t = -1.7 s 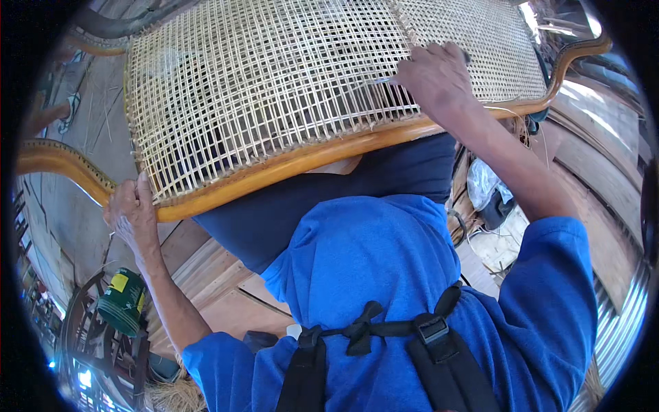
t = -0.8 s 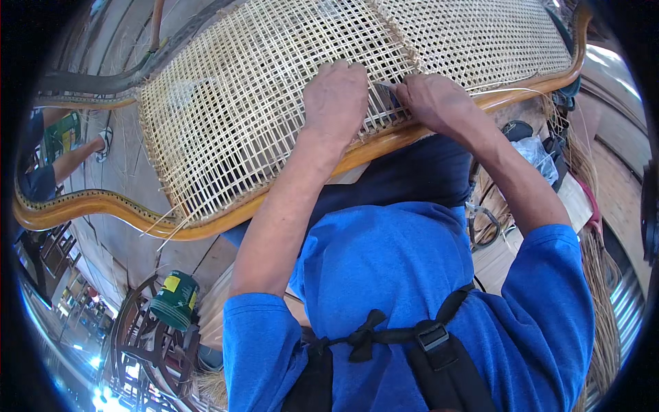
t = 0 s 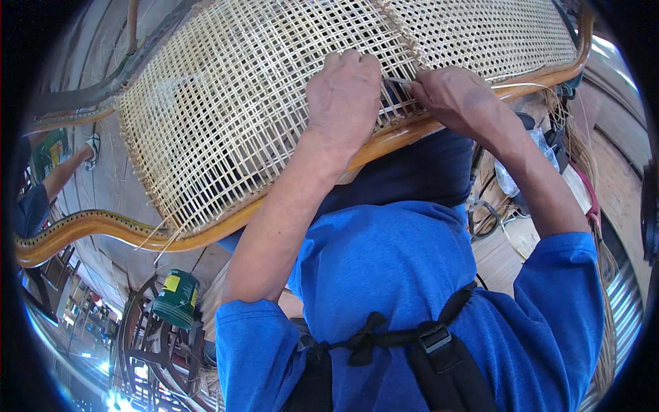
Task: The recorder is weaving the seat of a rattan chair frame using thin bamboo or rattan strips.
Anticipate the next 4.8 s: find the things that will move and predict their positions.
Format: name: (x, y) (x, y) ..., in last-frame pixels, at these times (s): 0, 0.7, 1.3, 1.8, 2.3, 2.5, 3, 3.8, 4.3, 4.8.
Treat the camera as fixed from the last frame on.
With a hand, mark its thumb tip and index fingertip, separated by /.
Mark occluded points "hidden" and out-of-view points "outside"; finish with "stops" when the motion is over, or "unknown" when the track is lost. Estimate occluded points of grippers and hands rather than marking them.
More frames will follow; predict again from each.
black-handled metal awl: (410, 84) (419, 129) (311, 50) (340, 55) (351, 41) (363, 42) (370, 42) (388, 30) (336, 19) (278, 66)
small metal hammer: hidden (501, 132) (531, 163) (458, 113) (458, 123) (463, 124) (459, 128) (472, 124) (474, 113) (447, 135)
left hand: (373, 77)/(366, 75) (445, 160)/(442, 107) (333, 21)/(321, 21) (333, 36)/(348, 40) (333, 31)/(360, 41) (354, 30)/(371, 40) (340, 19)/(372, 41) outside/(385, 26) outside/(332, 5) (275, 33)/(296, 43)
right hand: (423, 91)/(430, 92) (473, 141)/(465, 142) (538, 148)/(535, 127) (473, 129)/(464, 113) (474, 126)/(465, 108) (474, 123)/(466, 106) (471, 128)/(466, 118) (477, 120)/(470, 113) (477, 117)/(468, 104) (443, 140)/(437, 126)

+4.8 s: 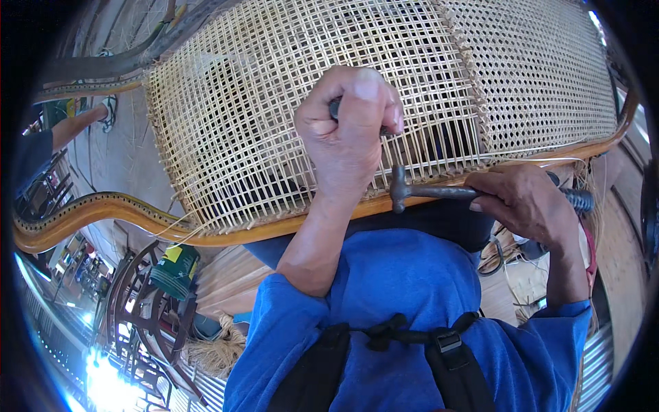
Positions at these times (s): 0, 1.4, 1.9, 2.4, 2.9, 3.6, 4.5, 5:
black-handled metal awl: (360, 118) (393, 121) (394, 116) (407, 113) (410, 114) (320, 112) (329, 139) (309, 172)
small metal hammer: (484, 195) (484, 188) (489, 195) (496, 186) (503, 189) (499, 192) (470, 183) (465, 184)
left hand: (366, 78)/(383, 94) (372, 79)/(388, 108) (392, 73)/(407, 106) (385, 70)/(405, 108) (382, 62)/(406, 97) (213, 81)/(273, 93) (320, 97)/(341, 119) (294, 146)/(326, 173)
right hand: (481, 205)/(478, 188) (477, 195)/(472, 183) (484, 208)/(477, 183) (492, 197)/(486, 172) (498, 196)/(493, 178) (493, 206)/(488, 181) (461, 198)/(461, 181) (458, 199)/(457, 179)

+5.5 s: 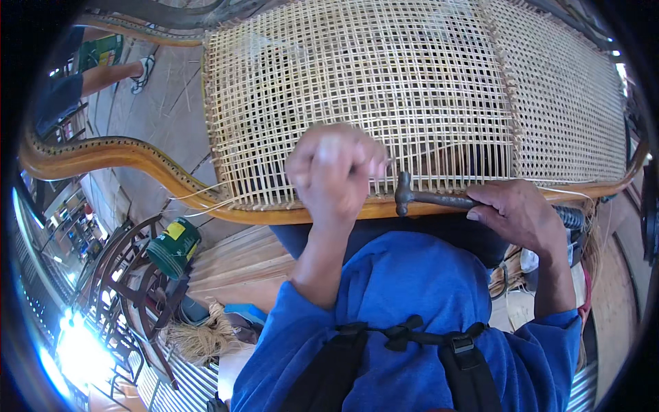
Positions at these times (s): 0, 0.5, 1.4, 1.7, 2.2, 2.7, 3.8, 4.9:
black-handled metal awl: (348, 165) (387, 148) (434, 138) (446, 136) (467, 131) (465, 132) (418, 269) (465, 159)
small metal hammer: (484, 205) (487, 199) (499, 189) (500, 201) (505, 202) (514, 201) hidden hidden
left hand: (323, 141)/(347, 161) (371, 108)/(387, 134) (418, 91)/(428, 124) (431, 90)/(440, 123) (464, 91)/(456, 118) (462, 83)/(470, 118) (447, 298)/(455, 296) (414, 180)/(394, 156)
right hand: (474, 217)/(475, 199) (477, 207)/(480, 193) (491, 199)/(492, 189) (494, 208)/(496, 198) (498, 207)/(498, 200) (507, 209)/(504, 193) (468, 269)/(471, 263) (456, 161)/(457, 161)

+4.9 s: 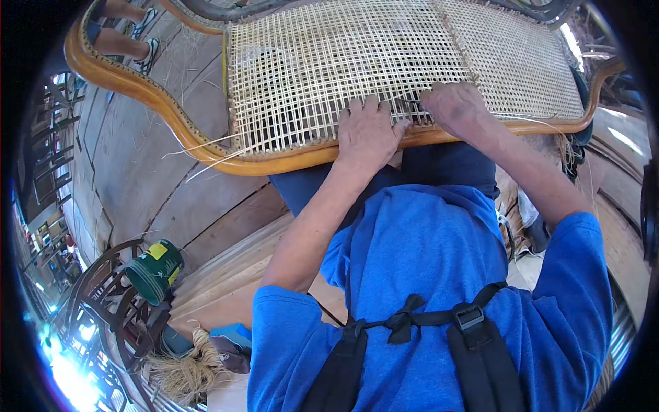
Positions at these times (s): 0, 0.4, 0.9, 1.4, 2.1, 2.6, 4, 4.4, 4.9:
black-handled metal awl: (441, 102) (449, 99) (446, 93) (433, 100) (428, 103) (442, 102) (416, 105) (423, 104) (411, 96)
left hand: (404, 125)/(384, 111) (401, 116)/(380, 102) (415, 115)/(399, 101) (387, 95)/(383, 93) (385, 95)/(383, 93) (393, 104)/(388, 99) (387, 124)/(372, 109) (386, 119)/(367, 104) (244, 137)/(231, 133)
right hand: (435, 106)/(435, 105) (435, 100)/(440, 99) (437, 92)/(441, 93) (429, 100)/(440, 101) (417, 100)/(432, 103) (431, 98)/(447, 103) (408, 110)/(412, 105) (416, 107)/(421, 103) (412, 98)/(407, 94)

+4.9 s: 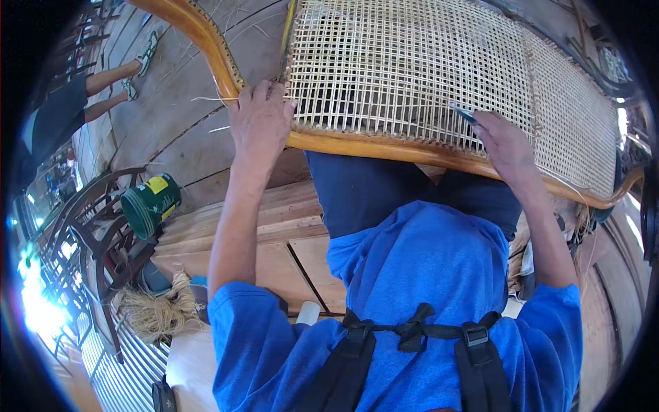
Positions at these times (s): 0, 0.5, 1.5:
black-handled metal awl: (478, 124) (471, 117) (461, 125)
left hand: (292, 101)/(278, 92) (296, 88)/(281, 92) (309, 100)/(295, 102)
right hand: (478, 126)/(475, 120) (454, 122)/(453, 123) (445, 131)/(445, 133)

